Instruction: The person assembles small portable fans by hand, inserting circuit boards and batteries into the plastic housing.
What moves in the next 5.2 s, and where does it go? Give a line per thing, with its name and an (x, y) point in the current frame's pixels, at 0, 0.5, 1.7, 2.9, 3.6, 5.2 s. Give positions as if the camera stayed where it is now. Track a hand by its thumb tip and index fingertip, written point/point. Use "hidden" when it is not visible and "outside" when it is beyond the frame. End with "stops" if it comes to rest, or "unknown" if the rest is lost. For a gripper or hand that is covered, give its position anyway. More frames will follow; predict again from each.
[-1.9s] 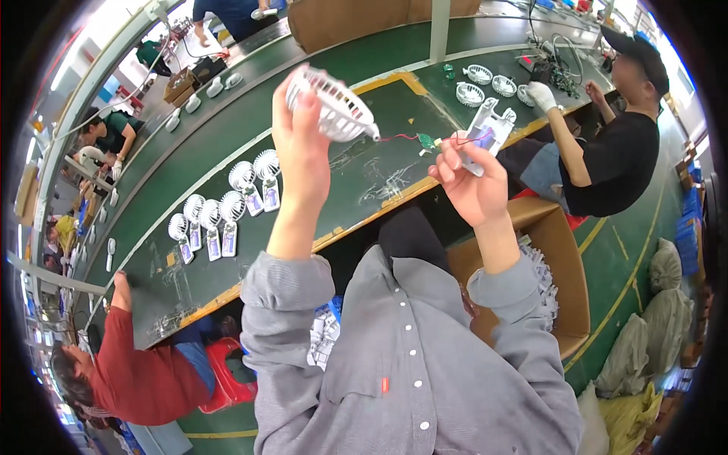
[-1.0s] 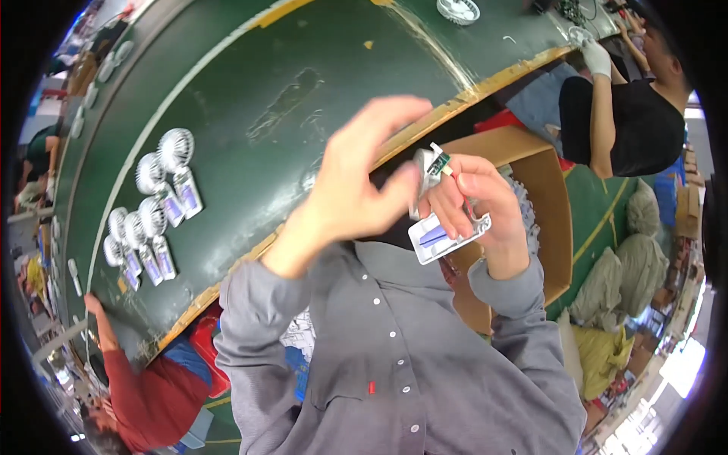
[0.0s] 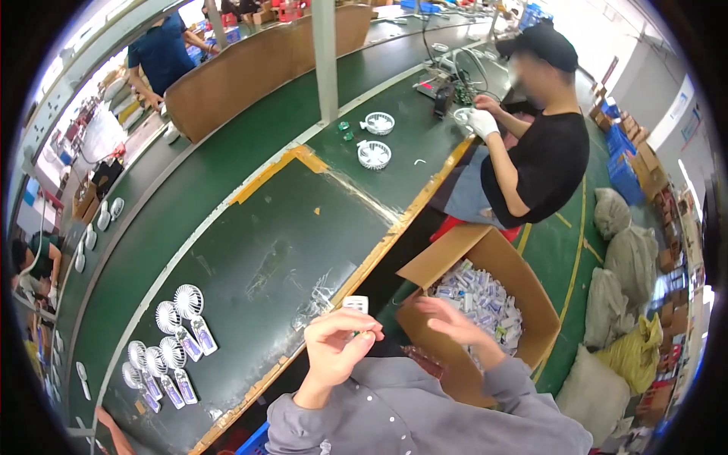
white fan head with wired circuit board: (355, 307) (384, 354) (367, 168) (371, 147) stops
white fan head with wired circuit board: (189, 301) (189, 301) (210, 272) (366, 374) hidden (360, 258)
white handle housing with purple battery: (204, 336) (204, 336) (237, 295) (409, 371) (413, 369) hidden
left hand: (368, 333)/(368, 323) (326, 294)/(320, 279) (233, 291)/(197, 253) (380, 368)/(375, 348) (381, 365)/(382, 359) (172, 321)/(149, 310)
right hand: (433, 321)/(427, 301) (367, 339)/(351, 356) (380, 166)/(385, 172) (414, 317)/(412, 341) (400, 342)/(410, 353) (390, 250)/(368, 245)

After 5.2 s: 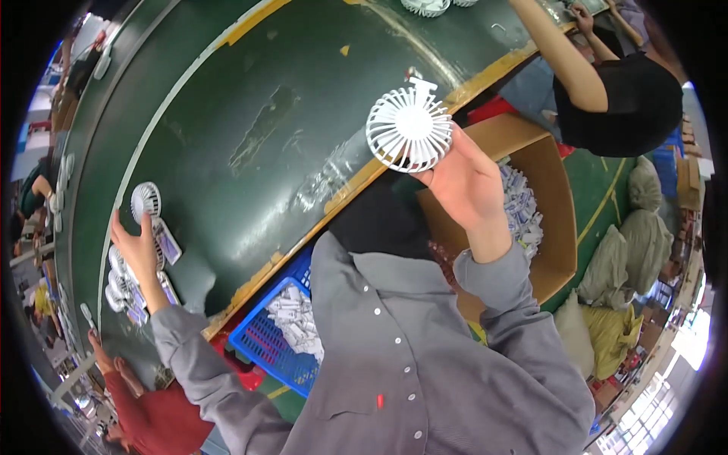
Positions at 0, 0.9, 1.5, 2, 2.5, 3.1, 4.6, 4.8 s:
white fan head with wired circuit board: (408, 130) (434, 1) stops
white fan head with wired circuit board: (146, 202) (205, 181) (354, 274) (361, 260) (366, 247) (394, 299) (393, 128) (440, 76)
white handle housing with purple battery: (166, 241) (296, 162) (431, 294) (427, 318) (396, 315) (432, 345) hidden hidden
left hand: (147, 213)/(121, 208) (253, 219)/(157, 143) (353, 270)/(284, 240) (381, 297)/(387, 282) (371, 293)/(385, 280) (401, 323)/(404, 314) (148, 264)/(148, 263) (149, 265)/(128, 274)
right hand: (457, 129)/(421, 109) (347, 80)/(347, 48) (454, 289)/(384, 275) (389, 296)/(406, 310) (379, 288)/(375, 295) (411, 328)/(426, 338) (452, 102)/(430, 93) (502, 66)/(484, 49)

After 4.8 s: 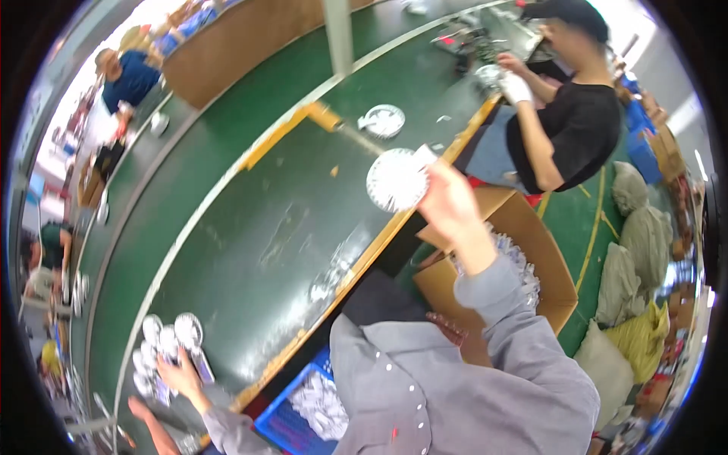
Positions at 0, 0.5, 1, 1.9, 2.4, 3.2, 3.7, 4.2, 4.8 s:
white fan head with wired circuit board: (397, 180) (384, 145) (362, 123) stops
white fan head with wired circuit board: (188, 331) (188, 331) (188, 331) (188, 331) (188, 331) (188, 331) (278, 238) (296, 245) (344, 274)
white handle housing with purple battery: (202, 366) (202, 366) (202, 366) (202, 366) (202, 366) (202, 366) (291, 270) (322, 260) (365, 290)
white handheld fan with open handle: (173, 352) (173, 352) (173, 352) (238, 318) (257, 322) (269, 312) (268, 300) stops
white handheld fan with open handle: (154, 336) (146, 335) (232, 291) stops
left hand: (179, 350)/(158, 356) (196, 332)/(173, 333) (166, 390)/(157, 389) (218, 319)/(183, 324) (214, 318)/(187, 318) (231, 311)/(195, 310) (278, 333)/(264, 310) (264, 308)/(247, 291) (324, 290)/(306, 257)
right hand: (430, 161)/(416, 153) (385, 148)/(384, 136) (323, 171)/(321, 169) (254, 310)/(243, 294) (255, 334)/(238, 302) (268, 321)/(257, 292) (287, 301)/(276, 280) (316, 269)/(312, 251) (348, 262)/(331, 268)

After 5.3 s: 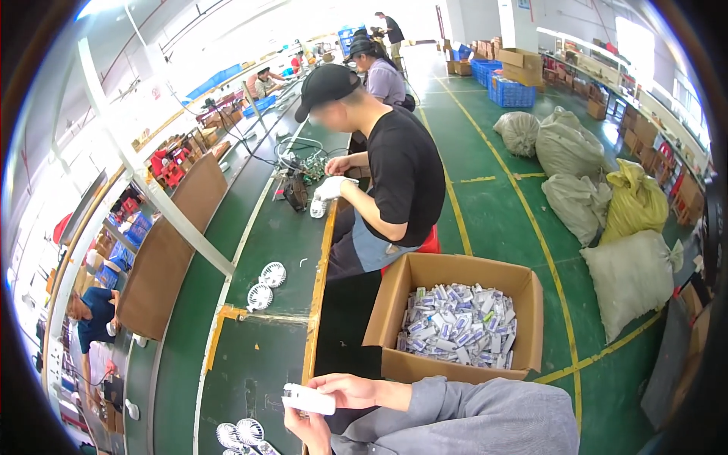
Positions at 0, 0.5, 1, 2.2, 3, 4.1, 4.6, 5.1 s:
white fan head with wired circuit board: (291, 400) (318, 414) (339, 408) hidden (296, 408) (289, 315) (281, 297) (288, 295)
white handle housing with purple battery: (311, 399) (357, 412) (359, 399) (350, 414) hidden hidden hidden hidden
left hand: (315, 401)/(300, 390) (323, 413)/(321, 404) (356, 402)/(344, 388) (354, 409)/(348, 401) (349, 407)/(346, 401) (282, 432)/(251, 419) (242, 446)/(216, 444) outside/(233, 441)
right hand: (319, 388)/(304, 391) (332, 395)/(326, 406) (359, 383)/(348, 396) (359, 405)/(363, 410) (441, 339)/(444, 323) (292, 297)/(295, 294) (290, 289)/(283, 299) (295, 286)/(293, 293)

